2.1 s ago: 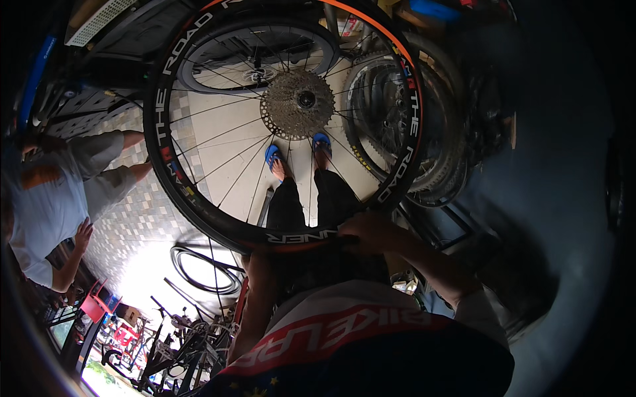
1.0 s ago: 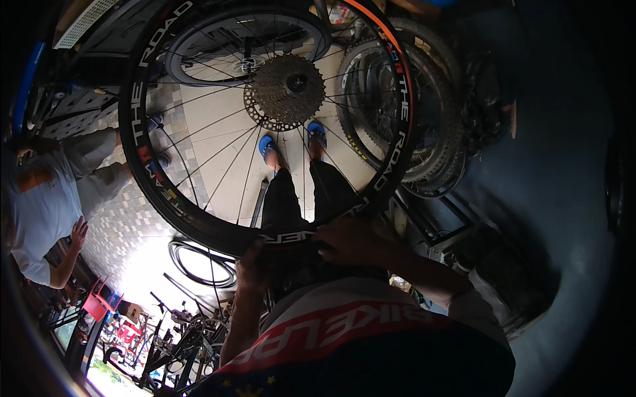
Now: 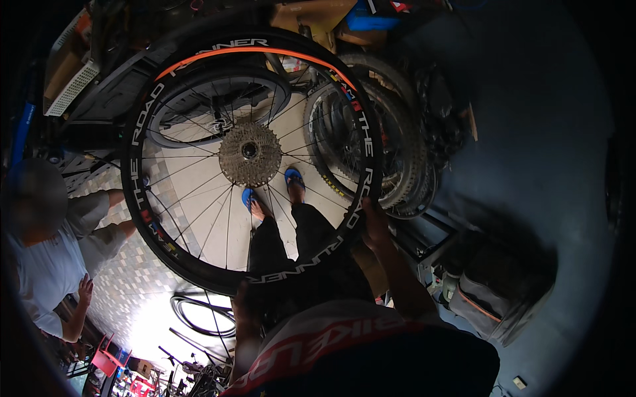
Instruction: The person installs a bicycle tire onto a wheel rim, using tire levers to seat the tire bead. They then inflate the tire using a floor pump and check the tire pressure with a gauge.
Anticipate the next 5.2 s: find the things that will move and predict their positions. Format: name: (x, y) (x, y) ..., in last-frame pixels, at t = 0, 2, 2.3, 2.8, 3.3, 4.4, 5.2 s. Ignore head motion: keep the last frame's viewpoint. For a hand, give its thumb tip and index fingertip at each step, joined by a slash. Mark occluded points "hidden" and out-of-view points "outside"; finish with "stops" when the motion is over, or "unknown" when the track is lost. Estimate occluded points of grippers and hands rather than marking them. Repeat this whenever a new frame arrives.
black bicycle wheel with tire and orange inner tube: (249, 157) (248, 152) (248, 148) (248, 148) (249, 149) (261, 170) (265, 174)
left hand: (241, 282)/(251, 276) (167, 90)/(157, 83) (175, 76)/(165, 72) (176, 76)/(167, 72) (177, 74)/(167, 67) (184, 76)/(179, 95) (197, 88)/(180, 92)
right hand: (367, 197)/(358, 198) (204, 70)/(207, 54) (211, 64)/(210, 51) (207, 73)/(208, 45) (203, 79)/(207, 48) (222, 92)/(234, 56) (269, 85)/(287, 62)

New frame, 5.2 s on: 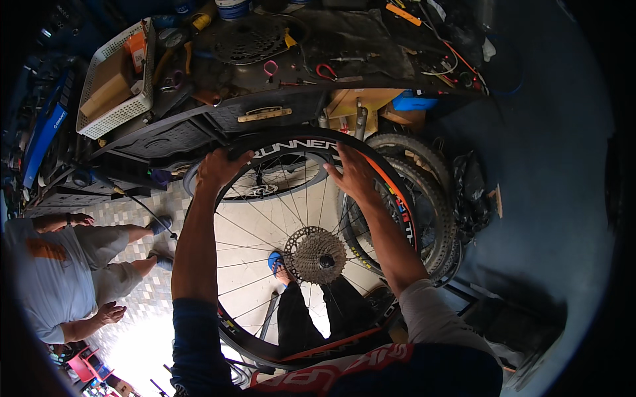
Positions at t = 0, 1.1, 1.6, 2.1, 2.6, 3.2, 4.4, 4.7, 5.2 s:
black bicycle wheel with tire and orange inner tube: (313, 251) (314, 253) (312, 254) (309, 257) (315, 261) (304, 261) (307, 265) (308, 262) (311, 247)
left hand: (253, 155)/(232, 153) (252, 139)/(231, 144) (246, 144)/(233, 154) (239, 148)/(229, 163) (246, 147)/(239, 158) (182, 221)/(190, 235) (206, 309)/(223, 314) (209, 318)/(224, 314) (225, 319)/(244, 322)
right hand: (325, 164)/(342, 142) (333, 161)/(330, 132) (331, 164)/(328, 134) (321, 166)/(333, 136) (243, 139)/(268, 137) (231, 150)/(254, 132) (242, 140)/(267, 135) (243, 147)/(267, 139) (257, 130)/(278, 121)

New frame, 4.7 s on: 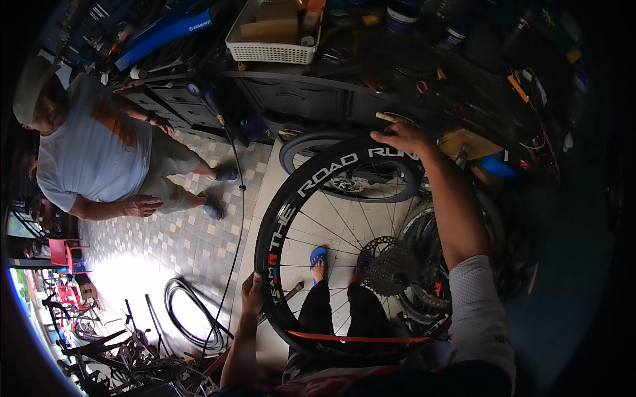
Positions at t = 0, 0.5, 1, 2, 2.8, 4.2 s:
black bicycle wheel with tire and orange inner tube: (380, 258) (386, 246) (394, 242) (372, 252) (370, 239) (383, 224)
left hand: (253, 271)/(267, 275) (266, 280)/(281, 292) (275, 223)/(282, 241) (270, 267)/(266, 271) (346, 140)/(338, 128) (364, 134)/(358, 114)
right hand: (371, 138)/(386, 142) (385, 130)/(399, 132) (437, 135)/(442, 142) (471, 231)/(468, 235) (399, 333)/(387, 332) (434, 179)/(440, 160)

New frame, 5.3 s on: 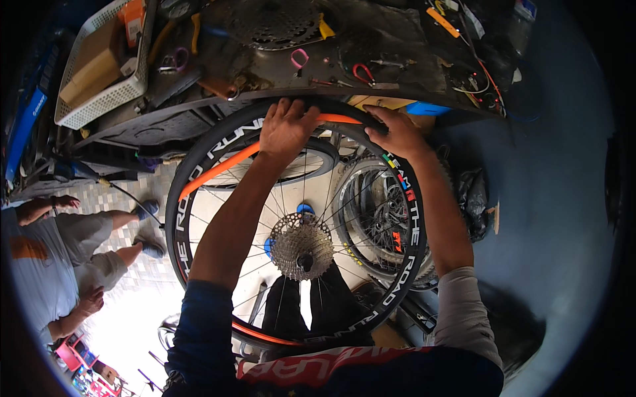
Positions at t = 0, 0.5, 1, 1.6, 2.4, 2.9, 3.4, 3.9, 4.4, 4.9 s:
black bicycle wheel with tire and orange inner tube: (300, 236) (298, 237) (299, 233) (302, 234) (301, 237) (300, 244) (300, 259) (302, 263) (301, 262) (296, 265)
left hand: (318, 122)/(309, 116) (320, 113)/(309, 110) (298, 123)/(305, 114) (286, 113)/(280, 109) (248, 120)/(226, 101) (248, 123)/(227, 125) (244, 141)/(228, 133) (242, 148)/(229, 138) (240, 151)/(228, 134) (220, 157)/(216, 137)
right hand: (368, 129)/(368, 107) (357, 126)/(361, 104) (341, 119)/(345, 114) (330, 110)/(338, 95) (316, 114)/(339, 98) (357, 128)/(354, 121) (344, 137)/(347, 141) (296, 132)/(308, 131) (258, 139)/(270, 125) (240, 146)/(257, 125)

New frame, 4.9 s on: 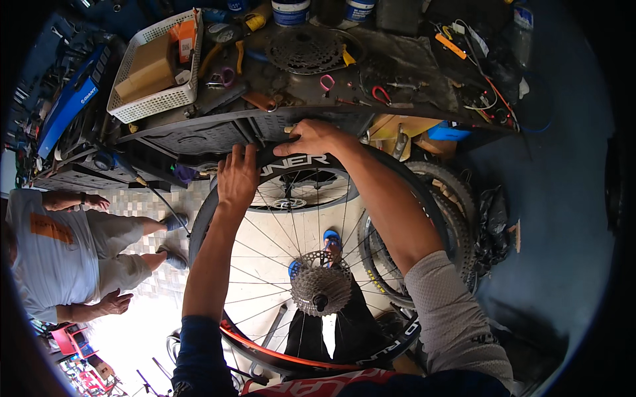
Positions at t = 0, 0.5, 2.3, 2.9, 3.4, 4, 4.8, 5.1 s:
black bicycle wheel with tire and orange inner tube: (318, 274) (317, 273) (331, 271) (327, 271) (327, 271) (328, 271) (330, 271) (337, 270)
left hand: (256, 168)/(253, 149) (237, 185)/(237, 155) (244, 188)/(238, 167) (240, 197)/(240, 167) (246, 198)/(230, 181) (240, 182)/(235, 182) (237, 176)/(239, 193) (223, 218)/(228, 231)
right hand: (274, 157)/(290, 143) (274, 155)/(295, 147) (272, 175)/(283, 146) (272, 170)/(277, 152) (274, 171)/(277, 155) (271, 160)/(282, 149) (272, 164)/(286, 146) (294, 169)/(301, 138)

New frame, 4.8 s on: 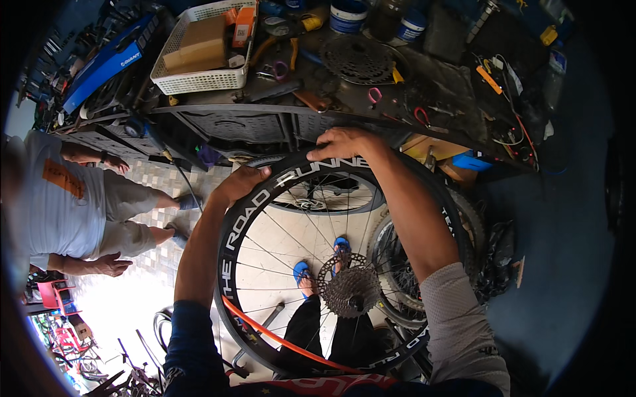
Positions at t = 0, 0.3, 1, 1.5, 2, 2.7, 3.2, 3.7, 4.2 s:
black bicycle wheel with tire and orange inner tube: (344, 276) (350, 276) (363, 276) (389, 281) (362, 290) (368, 257) (356, 254) stops
left hand: (270, 168)/(267, 185) (247, 206)/(248, 221) (232, 301)/(266, 305) (311, 351)/(314, 344) (243, 323)/(263, 323) (253, 203)/(258, 218) (246, 187)/(255, 196) (257, 187)/(255, 178) (271, 189)/(263, 170)
right hand: (308, 163)/(321, 148) (328, 172)/(337, 143) (365, 175)/(376, 149) (424, 179)/(439, 161) (452, 244)/(456, 233) (453, 289)/(449, 289) (448, 286)/(454, 282) (317, 199)/(313, 190) (305, 176)/(305, 171)

